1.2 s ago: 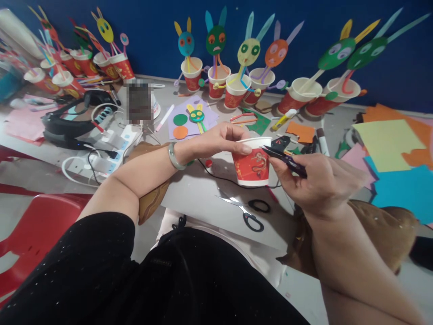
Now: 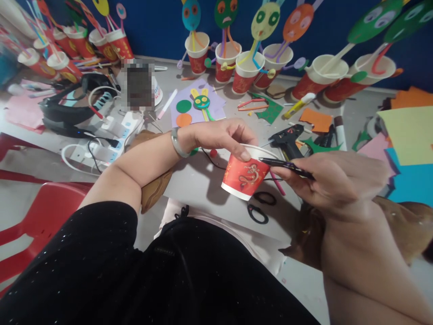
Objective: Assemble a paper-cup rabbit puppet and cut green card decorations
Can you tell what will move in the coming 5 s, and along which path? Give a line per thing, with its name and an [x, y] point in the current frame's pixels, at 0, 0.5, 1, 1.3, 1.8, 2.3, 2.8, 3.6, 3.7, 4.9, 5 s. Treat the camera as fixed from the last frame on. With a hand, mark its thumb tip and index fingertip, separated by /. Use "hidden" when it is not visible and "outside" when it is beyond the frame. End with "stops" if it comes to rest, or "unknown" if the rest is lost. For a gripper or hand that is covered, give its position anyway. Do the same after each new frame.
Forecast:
left hand: [260, 165]/[248, 158] [255, 168]/[244, 157] [249, 170]/[242, 154] [249, 171]/[243, 156] [247, 182]/[239, 169] [262, 163]/[249, 158] [268, 153]/[259, 150] [271, 158]/[261, 148] [270, 159]/[262, 148] [258, 158]/[267, 85] [262, 148]/[273, 69]
right hand: [268, 162]/[290, 168] [264, 166]/[289, 171] [263, 168]/[286, 174] [260, 171]/[283, 176] [260, 179]/[280, 180] [278, 166]/[304, 155] [268, 145]/[282, 151] [267, 144]/[281, 151] [268, 144]/[281, 150] [284, 154]/[284, 154] [283, 155]/[285, 156]

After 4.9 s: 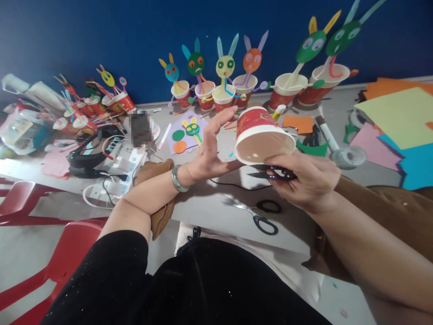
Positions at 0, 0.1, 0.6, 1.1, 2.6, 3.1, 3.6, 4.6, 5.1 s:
left hand: [242, 172]/[231, 115] [241, 163]/[235, 102] [237, 128]/[251, 137] [231, 123]/[238, 132] [236, 129]/[242, 135] [232, 128]/[234, 145] [229, 136]/[233, 122] [234, 169]/[230, 124] [237, 171]/[232, 125]
right hand: [263, 165]/[262, 165] [262, 165]/[262, 166] [255, 167]/[257, 169] [256, 162]/[268, 155] [253, 168]/[259, 174] [251, 167]/[261, 177] [262, 157]/[269, 156] [270, 160]/[275, 164] [273, 163]/[272, 166]

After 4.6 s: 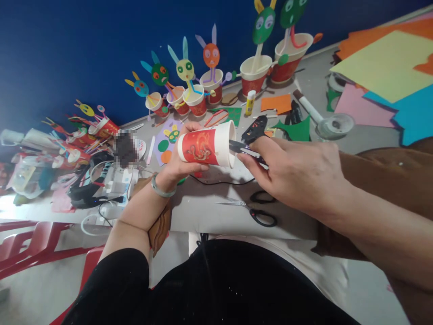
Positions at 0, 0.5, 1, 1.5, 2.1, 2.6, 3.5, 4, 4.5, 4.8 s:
left hand: [208, 171]/[197, 127] [211, 172]/[198, 127] [218, 177]/[205, 140] [208, 174]/[201, 137] [209, 168]/[201, 131] [206, 166]/[195, 127] unknown
right hand: [243, 153]/[253, 154] [245, 156]/[249, 158] [248, 156]/[252, 158] [244, 155]/[250, 155] [244, 151]/[251, 151] [243, 146]/[249, 150] [240, 161]/[231, 157] [224, 158]/[241, 159] [225, 157]/[236, 154] [225, 149]/[241, 150]

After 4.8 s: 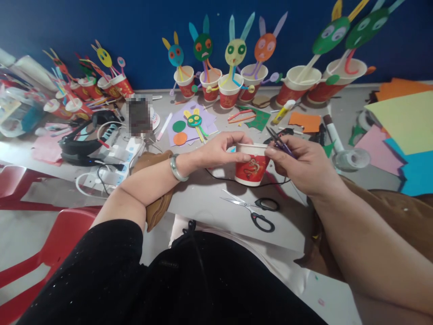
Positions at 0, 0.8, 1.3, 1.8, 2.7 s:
left hand: [256, 161]/[250, 150] [247, 135]/[239, 104] [245, 125]/[241, 103] [247, 128]/[242, 108] [249, 131]/[248, 114]
right hand: [259, 147]/[269, 154] [266, 143]/[272, 133] [259, 153]/[261, 147] [258, 154]/[257, 150] [240, 168]/[245, 161]

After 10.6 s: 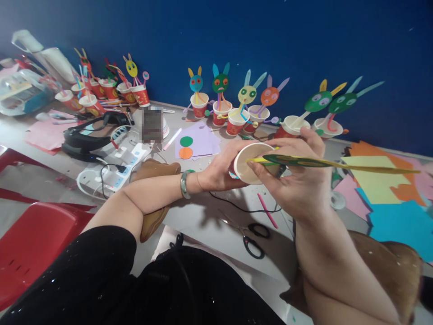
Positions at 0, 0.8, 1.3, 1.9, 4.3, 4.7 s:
right hand: [252, 159]/[256, 159] [253, 159]/[253, 157] [262, 157]/[258, 157] [261, 157]/[260, 155] [256, 142]/[258, 151] [255, 141]/[270, 151]

